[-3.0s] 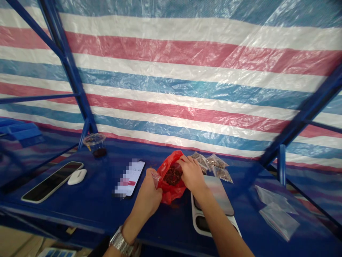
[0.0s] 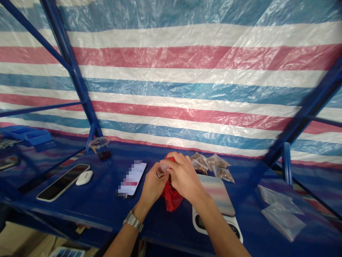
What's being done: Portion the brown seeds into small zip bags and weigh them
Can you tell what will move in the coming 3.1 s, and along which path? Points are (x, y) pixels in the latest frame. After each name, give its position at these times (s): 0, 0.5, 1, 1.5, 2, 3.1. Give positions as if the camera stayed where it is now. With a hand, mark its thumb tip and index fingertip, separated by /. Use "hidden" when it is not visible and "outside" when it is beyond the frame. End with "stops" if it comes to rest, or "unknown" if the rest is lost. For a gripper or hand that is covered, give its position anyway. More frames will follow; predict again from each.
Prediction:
small clear zip bag: (161, 171) (159, 181) (161, 170) (159, 173) (161, 172) (160, 167)
red plastic bag of brown seeds: (172, 188) (173, 182) (174, 174) (174, 178) (174, 182) (174, 182)
left hand: (169, 171)/(167, 170) (168, 184)/(161, 182) (167, 173)/(167, 170) (164, 180)/(165, 173) (168, 172)/(167, 173) (166, 171)/(161, 159)
right hand: (171, 168)/(160, 164) (183, 179)/(175, 171) (180, 177)/(172, 170) (179, 181)/(170, 176) (174, 170)/(167, 163) (166, 173)/(165, 168)

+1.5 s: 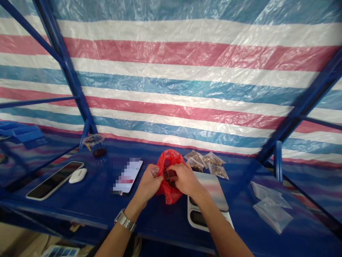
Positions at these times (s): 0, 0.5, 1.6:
left hand: (160, 178)/(161, 171) (164, 170)/(163, 171) (162, 169)/(157, 157)
right hand: (175, 179)/(166, 174) (170, 168)/(163, 161) (162, 171)/(161, 166)

